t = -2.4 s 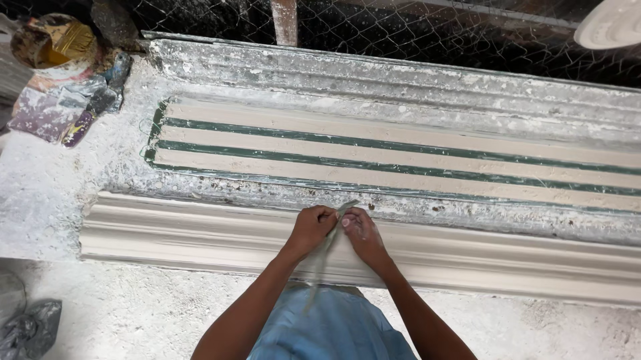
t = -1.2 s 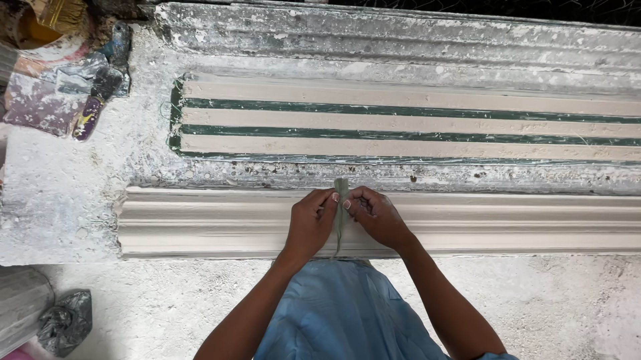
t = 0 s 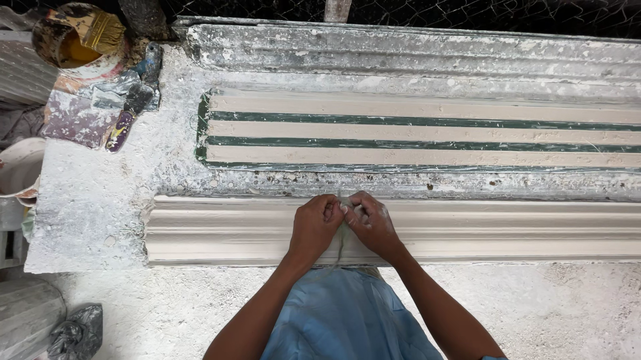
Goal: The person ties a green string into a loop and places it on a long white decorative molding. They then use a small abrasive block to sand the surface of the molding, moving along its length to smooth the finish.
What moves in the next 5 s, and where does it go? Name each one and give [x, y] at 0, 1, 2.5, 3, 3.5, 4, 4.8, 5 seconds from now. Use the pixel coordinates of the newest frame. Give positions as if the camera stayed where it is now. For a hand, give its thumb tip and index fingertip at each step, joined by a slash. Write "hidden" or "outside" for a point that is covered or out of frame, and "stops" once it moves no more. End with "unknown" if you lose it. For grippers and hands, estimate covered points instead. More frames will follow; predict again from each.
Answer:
green string tied into a loop: [343, 222] [362, 203] [386, 209] [354, 211] [356, 195] [537, 182] [378, 201] [361, 203]
green string strand: hidden hidden hidden hidden hidden [299, 178] [326, 173] [326, 173]
left hand: [339, 208]/[336, 202] [355, 204]/[356, 190] [264, 165]/[252, 151] [351, 199]/[353, 193] [354, 199]/[351, 194] [305, 167]/[305, 167] [384, 253]/[392, 246] [340, 206]/[354, 204]
right hand: [344, 212]/[346, 206] [369, 198]/[368, 199] [413, 189]/[406, 188] [361, 198]/[361, 199] [358, 197]/[360, 197] [583, 181]/[561, 186] [379, 180]/[379, 183] [378, 182]/[373, 187]

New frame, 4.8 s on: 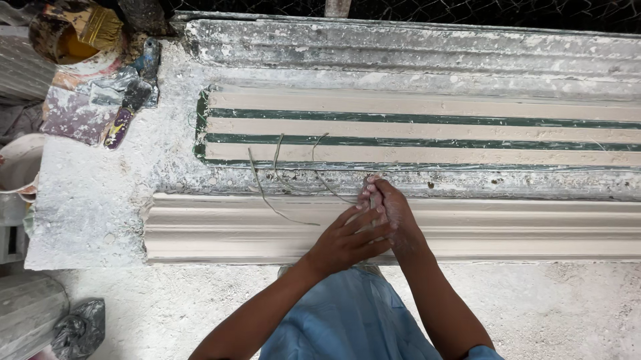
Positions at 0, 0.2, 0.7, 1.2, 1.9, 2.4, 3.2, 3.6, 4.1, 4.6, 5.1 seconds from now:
green string tied into a loop: [373, 200] [356, 202] [352, 198] [356, 199] [363, 190] [361, 189] [369, 222] [353, 209] [359, 210] [358, 201] [354, 201]
left hand: [378, 251]/[386, 244] [336, 205]/[349, 203] [347, 208]/[356, 222] [354, 208]/[362, 221] [330, 188]/[333, 187] [356, 205]/[358, 203] [360, 238]/[360, 240] [349, 201]/[350, 203] [355, 202]/[362, 202] [354, 207]/[358, 201] [350, 201]/[355, 201]
right hand: [374, 179]/[374, 182] [373, 181]/[368, 186] [369, 188]/[354, 193] [361, 190]/[349, 194] [391, 188]/[383, 176] [361, 188]/[352, 186] [363, 235]/[357, 234] [362, 206]/[363, 203] [363, 207]/[372, 203] [363, 198]/[360, 194] [359, 200]/[359, 195]

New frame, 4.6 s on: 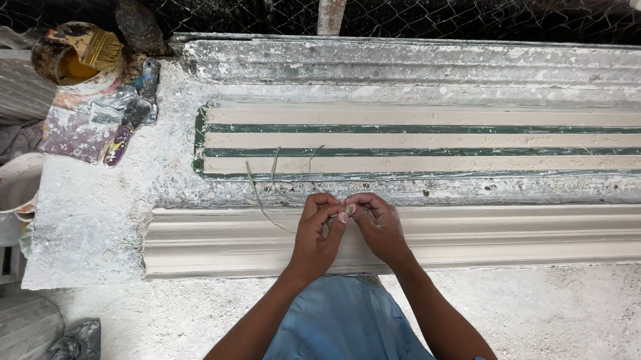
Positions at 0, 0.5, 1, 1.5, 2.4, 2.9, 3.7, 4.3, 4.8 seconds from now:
green string tied into a loop: [348, 211] [343, 212] [353, 210] [359, 213] [364, 226] [356, 208] [460, 211] [471, 191] [454, 193]
left hand: [343, 218]/[347, 212] [339, 212]/[344, 211] [351, 211]/[349, 208] [360, 222]/[356, 214] [350, 218]/[340, 234] [341, 212]/[347, 214] [455, 231]/[458, 234] [442, 190]/[454, 191] [425, 175]/[418, 174]
right hand: [352, 208]/[349, 204] [348, 211]/[348, 205] [360, 207]/[360, 204] [378, 201]/[377, 200] [394, 220]/[393, 235] [391, 201]/[376, 201] [445, 193]/[446, 197] [458, 178]/[460, 179] [452, 197]/[457, 197]

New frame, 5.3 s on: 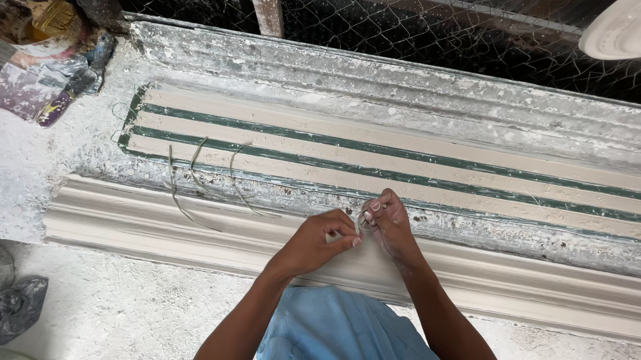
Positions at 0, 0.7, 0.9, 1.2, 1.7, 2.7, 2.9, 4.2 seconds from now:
green string tied into a loop: [361, 222] [353, 226] [349, 222] [323, 213] [332, 176] [317, 170] stops
green string strand: [235, 186] [235, 186] [235, 186] [235, 186] [235, 186] [235, 186] [235, 186] [209, 188]
left hand: [352, 243]/[352, 243] [345, 240]/[357, 241] [341, 224]/[339, 223] [306, 193]/[297, 182] [318, 182]/[325, 186] [280, 228]/[295, 216] [292, 236]/[303, 231] [196, 190]/[208, 197]
right hand: [375, 206]/[378, 207] [367, 209]/[369, 211] [366, 207]/[367, 209] [345, 224]/[349, 226] [384, 194]/[380, 187] [324, 207]/[313, 203] [327, 183]/[317, 183] [432, 285]/[447, 287]

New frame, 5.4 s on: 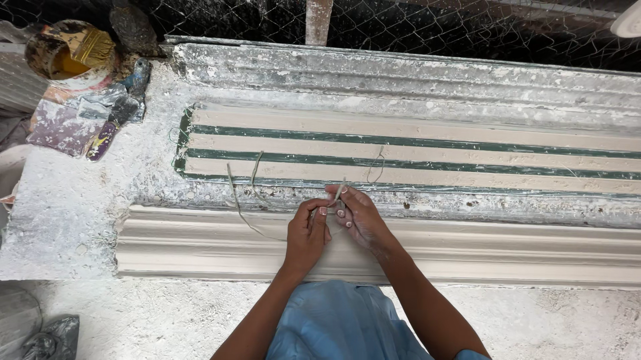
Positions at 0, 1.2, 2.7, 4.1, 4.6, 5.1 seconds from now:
green string strand: [335, 201] [332, 206] [348, 188] [352, 207] [356, 210] [344, 212]
left hand: [324, 210]/[327, 202] [319, 207]/[331, 187] [339, 218]/[337, 211] [347, 200]/[346, 199] [353, 210]/[357, 200] [343, 207]/[346, 207]
right hand: [344, 187]/[330, 190] [332, 198]/[332, 208] [342, 203]/[336, 208] [354, 205]/[366, 204] [356, 207]/[366, 205] [349, 205]/[350, 199]

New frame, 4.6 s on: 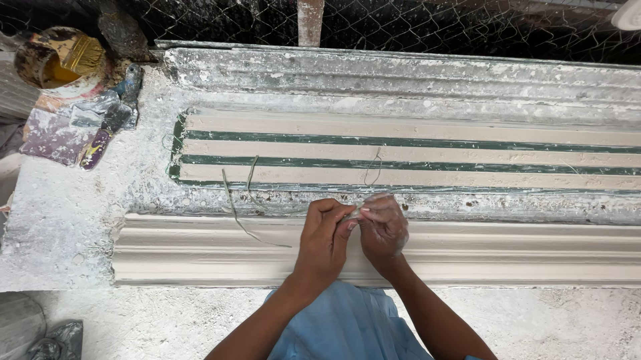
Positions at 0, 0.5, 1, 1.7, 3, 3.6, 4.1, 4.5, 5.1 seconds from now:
green string strand: [353, 215] [341, 217] [346, 208] [352, 205] [338, 213] [352, 208] [360, 215] [348, 215] [355, 208]
left hand: [348, 218]/[352, 208] [338, 215]/[341, 214] [341, 210]/[341, 208] [348, 217]/[347, 202] [328, 210]/[340, 204] [339, 212]/[346, 212] [350, 236]/[360, 243] [338, 206]/[331, 208] [351, 221]/[351, 224]
right hand: [352, 214]/[362, 212] [344, 212]/[345, 205] [349, 210]/[349, 203] [368, 200]/[367, 197] [346, 220]/[341, 209] [365, 208]/[369, 211] [373, 197]/[372, 199] [362, 212]/[365, 214] [367, 193]/[368, 194]

